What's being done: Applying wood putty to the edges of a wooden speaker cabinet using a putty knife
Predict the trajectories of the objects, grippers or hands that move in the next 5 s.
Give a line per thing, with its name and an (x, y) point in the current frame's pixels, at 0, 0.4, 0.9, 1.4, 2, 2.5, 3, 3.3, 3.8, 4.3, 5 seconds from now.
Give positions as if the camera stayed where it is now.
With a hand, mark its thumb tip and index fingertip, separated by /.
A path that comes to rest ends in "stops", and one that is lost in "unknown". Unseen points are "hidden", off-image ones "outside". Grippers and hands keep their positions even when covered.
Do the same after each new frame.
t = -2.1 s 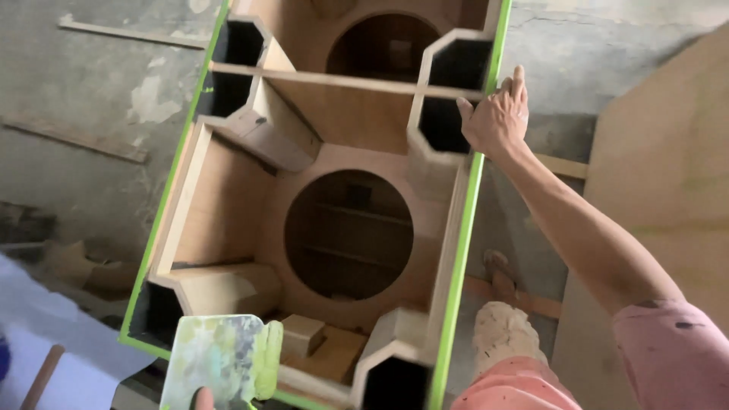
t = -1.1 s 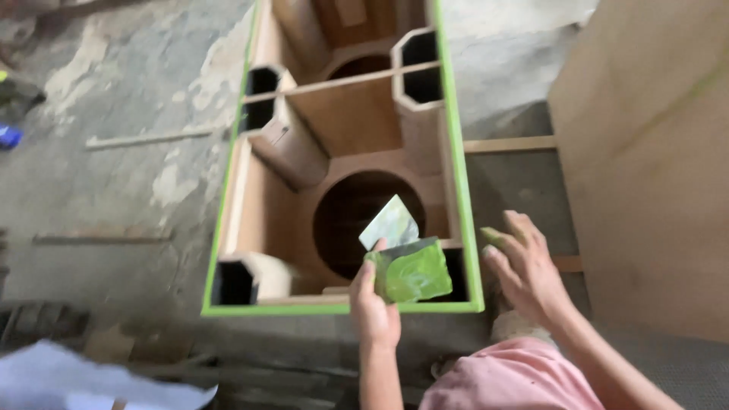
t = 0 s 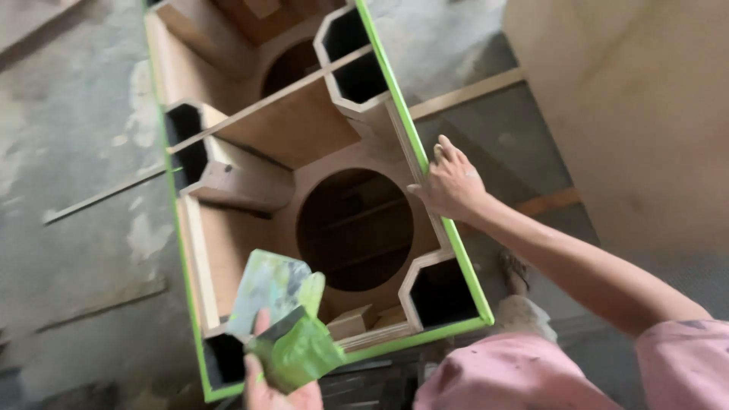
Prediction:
pale stained putty scraper: (273, 293) (252, 289) (364, 239) outside (703, 46) outside outside outside outside outside (482, 220)
dark scraper loaded with green putty: (296, 351) (257, 342) (368, 301) (716, 285) (700, 121) outside outside outside outside (393, 86) (408, 289)
left hand: (244, 355)/(262, 311) (216, 339)/(239, 303) (324, 285)/(346, 258) (678, 267)/(718, 248) (656, 101)/(667, 78) outside outside outside outside unknown
right hand: (410, 187)/(438, 167) (429, 269)/(461, 225) (458, 350)/(500, 321) outside outside outside outside outside outside outside (505, 216)/(475, 210)

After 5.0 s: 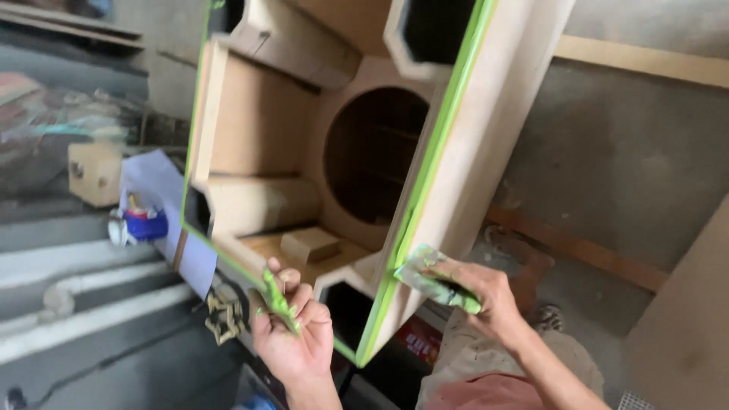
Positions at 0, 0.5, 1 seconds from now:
pale stained putty scraper: (435, 279) (395, 398) (577, 362)
dark scraper loaded with green putty: (280, 302) (279, 386) (470, 279)
left hand: (257, 291)/(274, 263) (264, 402)/(266, 373) (428, 270)/(439, 256)
right hand: (465, 291)/(434, 267) outside/(395, 386) (543, 360)/(596, 341)

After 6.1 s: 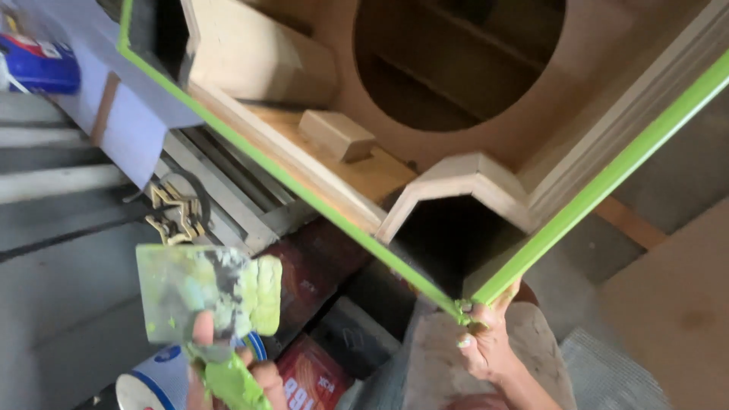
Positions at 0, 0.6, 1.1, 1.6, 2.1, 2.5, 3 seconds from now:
pale stained putty scraper: (207, 294) (482, 353) hidden hidden hidden hidden hidden
dark scraper loaded with green putty: (231, 379) outside hidden hidden hidden hidden hidden
left hand: (187, 363)/(203, 311) (415, 405)/(471, 364) unknown
right hand: (466, 330)/(463, 316) outside/(630, 362) unknown

